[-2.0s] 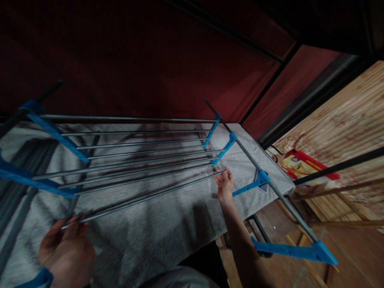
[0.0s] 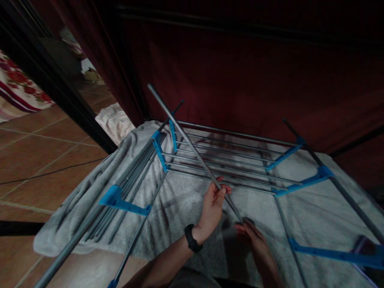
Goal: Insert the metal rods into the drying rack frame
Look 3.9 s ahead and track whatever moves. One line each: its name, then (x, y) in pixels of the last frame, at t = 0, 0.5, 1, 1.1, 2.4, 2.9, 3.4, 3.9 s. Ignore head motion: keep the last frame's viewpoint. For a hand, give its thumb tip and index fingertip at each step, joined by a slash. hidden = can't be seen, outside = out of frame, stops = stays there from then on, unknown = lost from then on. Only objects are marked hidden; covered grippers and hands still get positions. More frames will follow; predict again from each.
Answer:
silver metal rod: (202, 163) (247, 136) (223, 188) (221, 189) (209, 196) (211, 197) (213, 198) (214, 193)
left hand: (226, 187)/(224, 180) (215, 185)/(216, 181) (210, 196)/(208, 196) (210, 197)/(208, 196) (200, 199)/(201, 196) (199, 200)/(202, 196) (203, 200)/(205, 196) (183, 187)/(184, 184)
right hand: (244, 223)/(242, 221) (225, 217)/(221, 215) (252, 198)/(249, 196) (258, 197)/(254, 195) (275, 204)/(274, 209) (277, 208)/(274, 211) (274, 207)/(273, 209) (273, 208)/(274, 208)

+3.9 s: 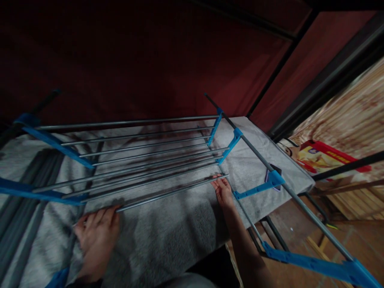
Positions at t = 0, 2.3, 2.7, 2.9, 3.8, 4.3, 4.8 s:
silver metal rod: (162, 196) (172, 194) (173, 195) (172, 195) (158, 200) stops
left hand: (117, 213)/(119, 207) (121, 211)/(118, 214) (125, 209)/(119, 213) (131, 208)/(123, 215) stops
right hand: (218, 179)/(219, 177) (219, 179)/(222, 180) (218, 181)/(221, 179) (217, 181)/(219, 179) (211, 184)/(212, 179) stops

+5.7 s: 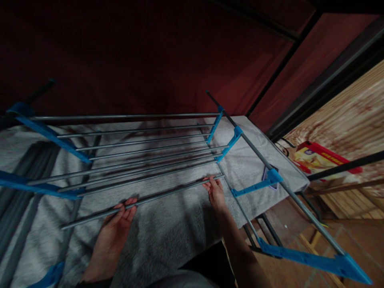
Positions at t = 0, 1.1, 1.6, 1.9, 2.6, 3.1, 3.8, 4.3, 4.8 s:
silver metal rod: (155, 198) (157, 196) (158, 195) (159, 195) (159, 195) (159, 195) (165, 195) (171, 192) (173, 191)
left hand: (128, 205)/(120, 208) (129, 201)/(123, 212) (130, 201)/(124, 211) (130, 201)/(123, 212) (130, 200)/(124, 211) (118, 205)/(123, 207) (140, 201)/(133, 208) (99, 209)/(101, 210) (99, 211)/(96, 217)

